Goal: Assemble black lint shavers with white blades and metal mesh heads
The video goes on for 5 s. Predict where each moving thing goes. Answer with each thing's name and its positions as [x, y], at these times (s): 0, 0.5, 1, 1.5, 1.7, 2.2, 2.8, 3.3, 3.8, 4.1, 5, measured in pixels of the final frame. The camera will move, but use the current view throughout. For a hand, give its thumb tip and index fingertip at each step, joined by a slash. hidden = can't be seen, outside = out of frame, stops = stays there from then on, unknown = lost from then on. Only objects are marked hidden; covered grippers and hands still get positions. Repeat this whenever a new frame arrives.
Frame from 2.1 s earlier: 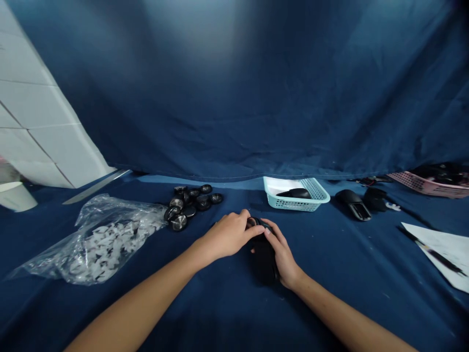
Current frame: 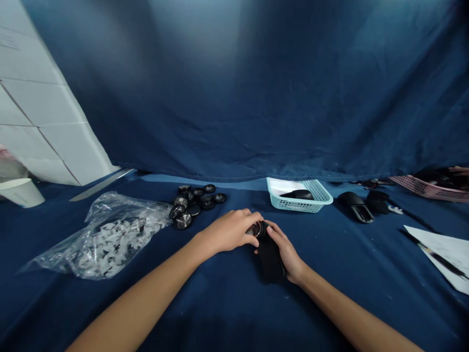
metal mesh head with black rim: [258, 230] [257, 228] [257, 226] [260, 230] [259, 235] [258, 225] [260, 229] [259, 238] [259, 224] [257, 226] [259, 240]
left hand: [258, 245]/[264, 225] [263, 241]/[260, 223] [267, 236]/[263, 222] [261, 247]/[274, 229] [268, 251]/[273, 240] [270, 228]/[262, 208] [265, 242]/[274, 221] [271, 256]/[280, 245] [271, 227]/[264, 218] [270, 232]/[260, 223] [257, 250]/[275, 236]

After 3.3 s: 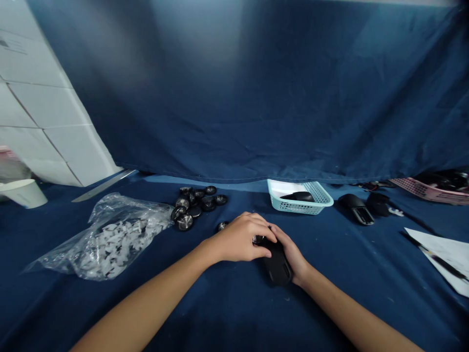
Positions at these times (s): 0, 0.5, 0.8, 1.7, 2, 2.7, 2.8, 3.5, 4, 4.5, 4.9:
black lint shaver body: [276, 261] [274, 256] [273, 257] [279, 260] [281, 262] [274, 226] [271, 217] [274, 177] [258, 189] [251, 192] [254, 188]
metal mesh head with black rim: [260, 240] [260, 226] [259, 227] [260, 241] [260, 245] [255, 218] [255, 214] [242, 196] [235, 197] [229, 199] [224, 200]
left hand: [273, 258]/[281, 246] [273, 229]/[265, 220] [271, 233]/[261, 224] [258, 251]/[276, 238] [256, 253]/[273, 244] [258, 221]/[257, 207] [255, 211]/[255, 201] [251, 211]/[248, 180] [234, 184]/[242, 190] unknown
right hand: [271, 227]/[264, 224] [273, 225]/[263, 222] [272, 225]/[263, 223] [267, 229]/[257, 230] [267, 230]/[257, 238] [291, 219]/[258, 229] [286, 217]/[265, 212] [284, 169]/[274, 155] [263, 168]/[265, 160] [245, 198]/[275, 149] [244, 202]/[276, 159]

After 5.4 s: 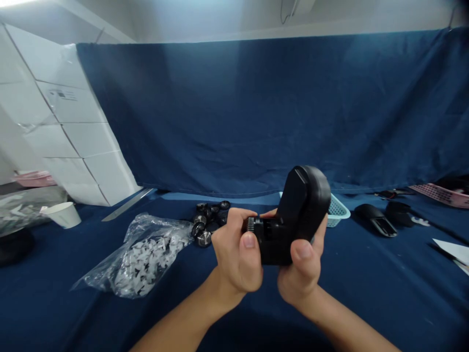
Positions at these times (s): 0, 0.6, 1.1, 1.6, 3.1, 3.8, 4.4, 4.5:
black lint shaver body: [295, 220] [275, 197] [289, 192] [257, 181] [255, 178] [260, 188] [262, 190] [263, 190]
metal mesh head with black rim: [251, 228] [249, 204] [252, 194] [228, 184] [231, 204] [242, 218] stops
left hand: [253, 231]/[262, 220] [243, 195]/[255, 202] [255, 198]/[252, 183] [235, 197]/[233, 173] [243, 207]/[220, 176] [250, 211]/[245, 173] stops
right hand: [293, 237]/[294, 195] [270, 211]/[274, 180] [290, 214]/[298, 167] [279, 213]/[275, 183] [293, 192]/[288, 173] [302, 189]/[293, 172] [313, 191]/[301, 178] [311, 192]/[300, 177]

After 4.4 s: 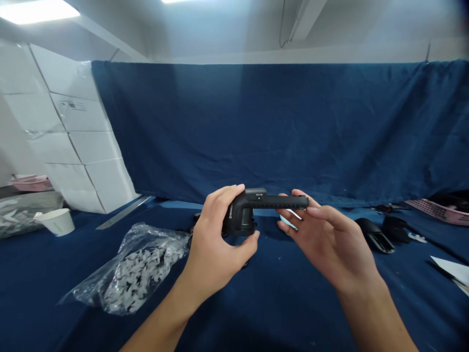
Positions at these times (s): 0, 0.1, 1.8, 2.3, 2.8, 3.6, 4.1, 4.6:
black lint shaver body: [259, 204] [260, 205] [259, 215] [259, 219] [269, 273] [276, 251] [275, 246] [275, 229]
metal mesh head with black rim: [242, 231] [243, 231] [230, 250] [231, 257] [224, 282] [250, 232] [249, 237] [249, 231]
left hand: [249, 228]/[245, 189] [249, 227]/[246, 189] [242, 242]/[240, 198] [243, 246]/[237, 200] [229, 283]/[276, 238] [255, 257]/[252, 211] [258, 267]/[255, 214] [264, 255]/[249, 205]

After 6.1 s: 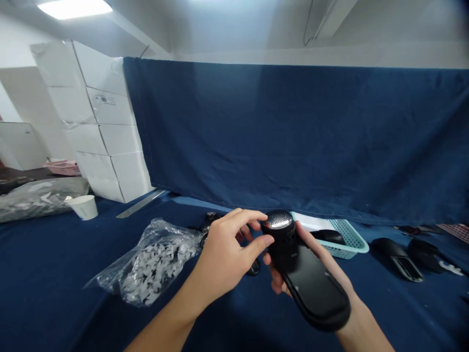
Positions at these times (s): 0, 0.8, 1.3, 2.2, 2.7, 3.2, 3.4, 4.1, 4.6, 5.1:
black lint shaver body: [306, 275] [323, 255] [330, 264] [335, 227] [318, 226] [319, 232] [317, 232] [292, 225] [286, 225] [274, 242]
metal mesh head with black rim: [278, 222] [294, 214] [316, 209] [368, 202] [344, 199] [344, 203] [343, 203] [335, 223] [336, 220] [317, 230]
left hand: [268, 237]/[269, 221] [322, 312]/[329, 277] [337, 308]/[326, 247] [285, 225]/[272, 205] [299, 226]/[286, 215] [297, 236]/[289, 221] [298, 239]/[289, 221] [278, 245]/[293, 210] [294, 252]/[289, 205] [285, 220]/[289, 215]
right hand: [290, 224]/[268, 246] [307, 221]/[283, 232] [339, 217]/[308, 233] [379, 230]/[351, 212] [346, 232]/[326, 206] [339, 242]/[324, 217] [336, 244]/[323, 215] [319, 243]/[313, 204] [322, 240]/[327, 202] [312, 249]/[317, 206]

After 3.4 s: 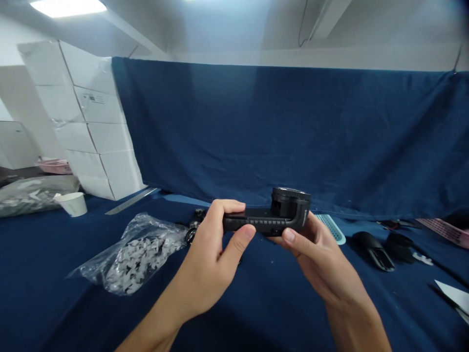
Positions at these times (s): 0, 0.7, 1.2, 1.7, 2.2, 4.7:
black lint shaver body: [268, 220] [252, 215] [244, 214] [236, 231] [246, 214] [215, 221]
metal mesh head with black rim: [291, 194] [288, 213] [286, 209] [273, 219] [277, 224] [218, 182]
left hand: [249, 225]/[246, 211] [238, 233]/[248, 200] [245, 237]/[241, 195] [243, 210]/[255, 207] [241, 228]/[247, 199] [217, 204]/[234, 209]
right hand: [281, 229]/[279, 206] [274, 231]/[278, 197] [278, 228]/[286, 194] [269, 236]/[274, 197] [268, 243]/[283, 204] unknown

